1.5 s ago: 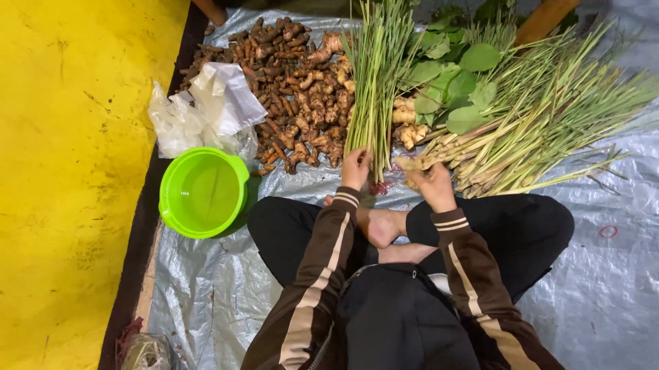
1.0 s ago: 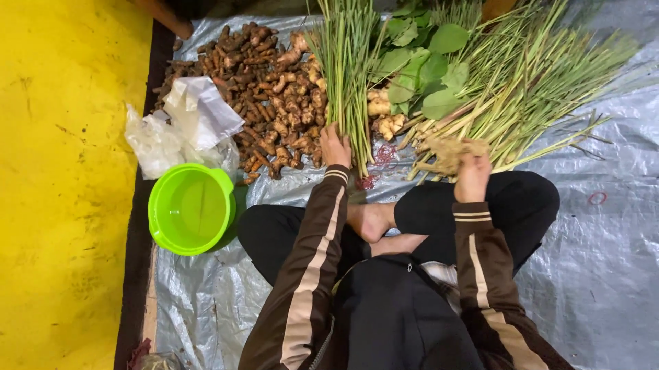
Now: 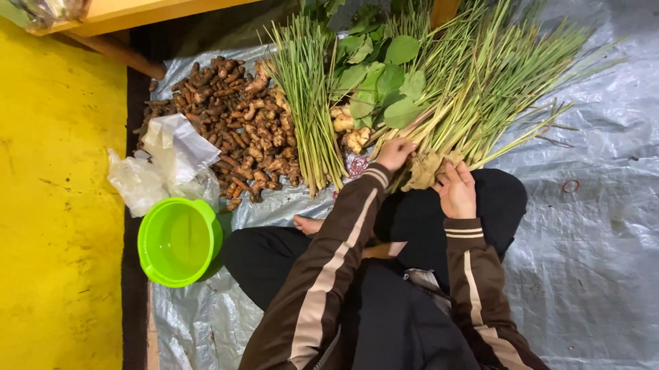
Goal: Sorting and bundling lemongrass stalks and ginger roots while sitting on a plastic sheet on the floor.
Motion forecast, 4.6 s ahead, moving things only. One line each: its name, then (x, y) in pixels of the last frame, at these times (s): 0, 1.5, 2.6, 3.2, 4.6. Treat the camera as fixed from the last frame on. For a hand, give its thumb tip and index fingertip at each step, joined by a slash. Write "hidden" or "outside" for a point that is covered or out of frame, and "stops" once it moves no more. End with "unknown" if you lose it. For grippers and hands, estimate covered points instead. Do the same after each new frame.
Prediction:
beige wiping cloth: (425, 170) (396, 156) (359, 189) (351, 213) (342, 200)
lemongrass stalk: (458, 87) (433, 120) (398, 104) (322, 120) (309, 121)
left hand: (417, 144)/(415, 150) (364, 198)/(364, 193) (361, 197)/(359, 191) (346, 191)/(341, 184) (325, 171)/(324, 165)
right hand: (448, 167)/(448, 157) (399, 150)/(413, 139) (351, 187)/(358, 175) (343, 210)/(342, 200) (348, 188)/(345, 191)

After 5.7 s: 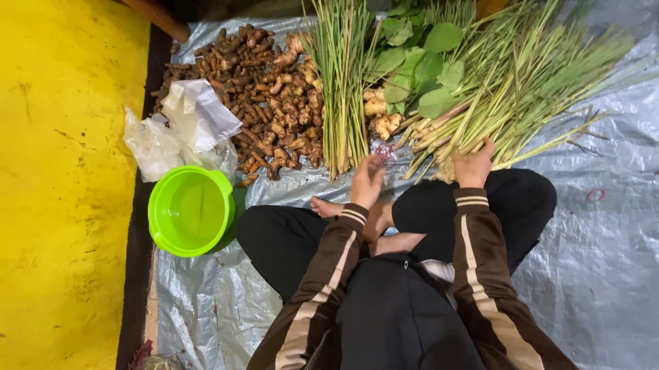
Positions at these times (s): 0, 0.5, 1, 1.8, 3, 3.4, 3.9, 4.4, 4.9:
beige wiping cloth: (448, 168) (420, 176) (390, 156) (379, 163) (362, 169) (402, 140) (361, 173) (362, 179) (417, 156)
lemongrass stalk: hidden (472, 112) (369, 79) (414, 75) (422, 90) (443, 99) (389, 88) (370, 87) (339, 95)
left hand: (386, 171)/(376, 154) (399, 178)/(393, 165) (366, 179)/(368, 168) (366, 183)/(371, 172) (358, 178)/(365, 192) (367, 182)/(371, 197) (364, 184)/(365, 184) (363, 190)/(356, 172) (345, 174)/(336, 162)
right hand: (454, 155)/(486, 137) (415, 161)/(423, 156) (402, 149)/(404, 142) (377, 153)/(385, 138) (366, 160)/(368, 154) (414, 124)/(415, 126) (356, 169)/(359, 164) (358, 171)/(363, 174) (432, 135)/(432, 144)

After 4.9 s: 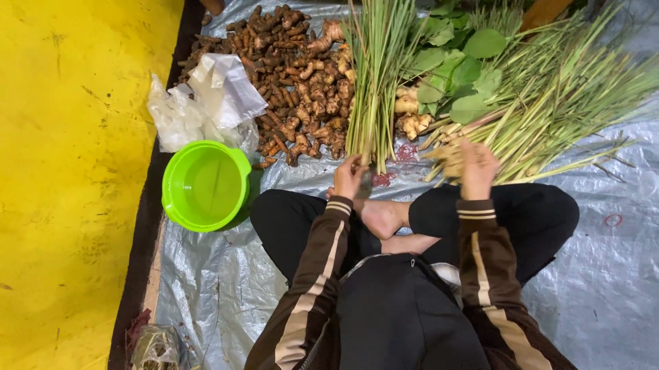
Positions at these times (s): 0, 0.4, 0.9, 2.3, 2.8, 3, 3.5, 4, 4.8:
beige wiping cloth: (448, 158) (513, 162) (514, 168) (448, 165) (443, 176) (453, 164) (469, 165) (431, 157) (500, 133)
lemongrass stalk: (375, 87) (395, 79) (390, 82) stops
lemongrass stalk: hidden hidden (527, 108) (515, 113) (500, 111) (481, 94) (470, 92) (482, 98) (517, 122)
left hand: (369, 168)/(362, 155) (363, 153)/(355, 142) (468, 166)/(470, 141) (438, 184)/(434, 170) (430, 174)/(432, 158) (424, 170)/(426, 159) (423, 169)/(424, 158) (426, 171)/(428, 160) (430, 188)/(426, 179)
right hand: (467, 140)/(466, 148) (512, 154)/(532, 146) (511, 172)/(535, 152) (460, 150)/(459, 153) (460, 157)/(452, 154) (477, 154)/(469, 150) (479, 148)/(478, 136) (457, 150)/(455, 150) (499, 131)/(505, 125)

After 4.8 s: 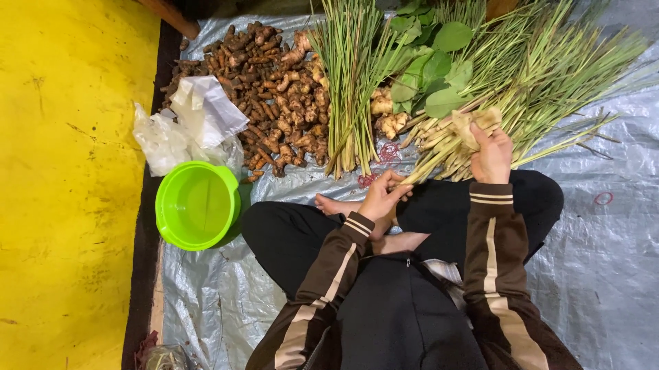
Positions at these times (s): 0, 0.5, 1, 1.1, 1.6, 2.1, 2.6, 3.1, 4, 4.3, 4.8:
beige wiping cloth: (475, 125) (403, 166) (389, 182) (383, 179) (392, 173) (439, 157) (455, 158) (504, 150) (512, 162) (466, 161) (411, 164)
lemongrass stalk: (489, 113) (440, 92) (371, 95) (359, 95) (308, 91) (334, 88) hidden hidden hidden hidden hidden
lemongrass stalk: hidden hidden hidden hidden hidden hidden hidden hidden (504, 103) (501, 108) (486, 94)
left hand: (411, 188)/(406, 179) (402, 181)/(398, 177) (386, 166)/(379, 153) (377, 166)/(376, 160) (339, 152)/(337, 144) (340, 153)/(333, 151) (343, 138)/(336, 133) (343, 143)/(329, 128) (451, 153)/(443, 144) (431, 153)/(433, 160) (385, 169)/(395, 168)
right hand: (473, 124)/(479, 117) (404, 169)/(407, 166) (377, 185)/(386, 179) (380, 188)/(385, 185) (401, 167)/(402, 162) (455, 153)/(459, 147) (474, 150)/(477, 146) (521, 146)/(527, 136) (550, 156)/(534, 145) (490, 160)/(485, 153) (422, 161)/(413, 150)

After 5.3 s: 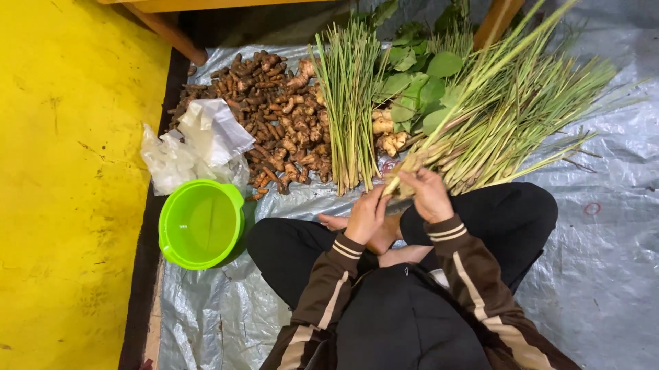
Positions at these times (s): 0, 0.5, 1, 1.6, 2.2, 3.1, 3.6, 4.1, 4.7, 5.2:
beige wiping cloth: (408, 175) (440, 148) (395, 192) (380, 198) (439, 170) (461, 176) (433, 162) (413, 165) (417, 160) (390, 183)
lemongrass stalk: (468, 98) (474, 104) (434, 99) (348, 103) (339, 101) hidden hidden hidden hidden hidden
lemongrass stalk: hidden hidden hidden hidden hidden (489, 106) (492, 116) (463, 114) (459, 109) (430, 109)
left hand: (389, 197)/(390, 188) (396, 199)/(399, 191) (391, 193)/(384, 198) (368, 176)/(363, 170) (344, 156)/(337, 154) (435, 143)/(430, 136) (427, 161)/(427, 165) (397, 192)/(398, 192) (391, 194)/(398, 197) (382, 192)/(384, 193)
right hand: (395, 170)/(398, 172) (477, 133)/(444, 129) (393, 179)/(405, 172) (382, 192)/(383, 187) (460, 164)/(456, 163) (481, 171)/(481, 167) (462, 166)/(456, 162) (418, 161)/(440, 151) (426, 156)/(429, 143) (394, 174)/(396, 171)

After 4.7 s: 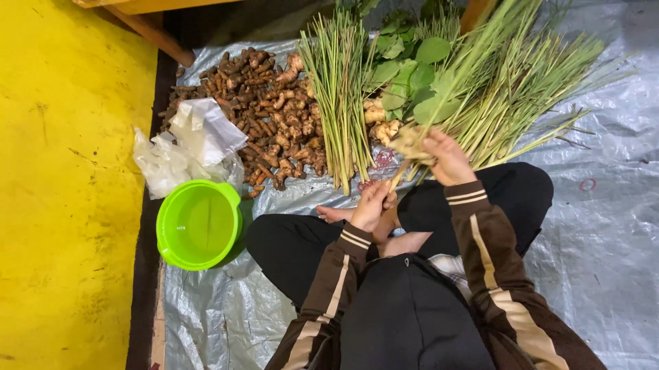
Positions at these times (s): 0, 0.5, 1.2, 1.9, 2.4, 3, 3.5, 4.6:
beige wiping cloth: (412, 145) (386, 171) (372, 188) (350, 172) (356, 167) (470, 156) (461, 152) (389, 170)
lemongrass stalk: (451, 90) (422, 93) (377, 103) (341, 110) (341, 106) hidden hidden hidden
lemongrass stalk: hidden hidden hidden hidden hidden hidden (485, 111) (435, 102)
left hand: (388, 182)/(395, 184) (378, 181)/(381, 182) (371, 194)/(354, 185) (342, 177)/(332, 170) (344, 173)/(338, 163) (418, 155)/(412, 147) (436, 154)/(428, 160) (386, 186)/(383, 184)
right hand: (421, 141)/(423, 127) (389, 161)/(391, 158) (372, 178)/(373, 175) (351, 165)/(350, 160) (355, 160)/(353, 148) (488, 140)/(484, 138) (476, 144)/(483, 143) (387, 161)/(392, 153)

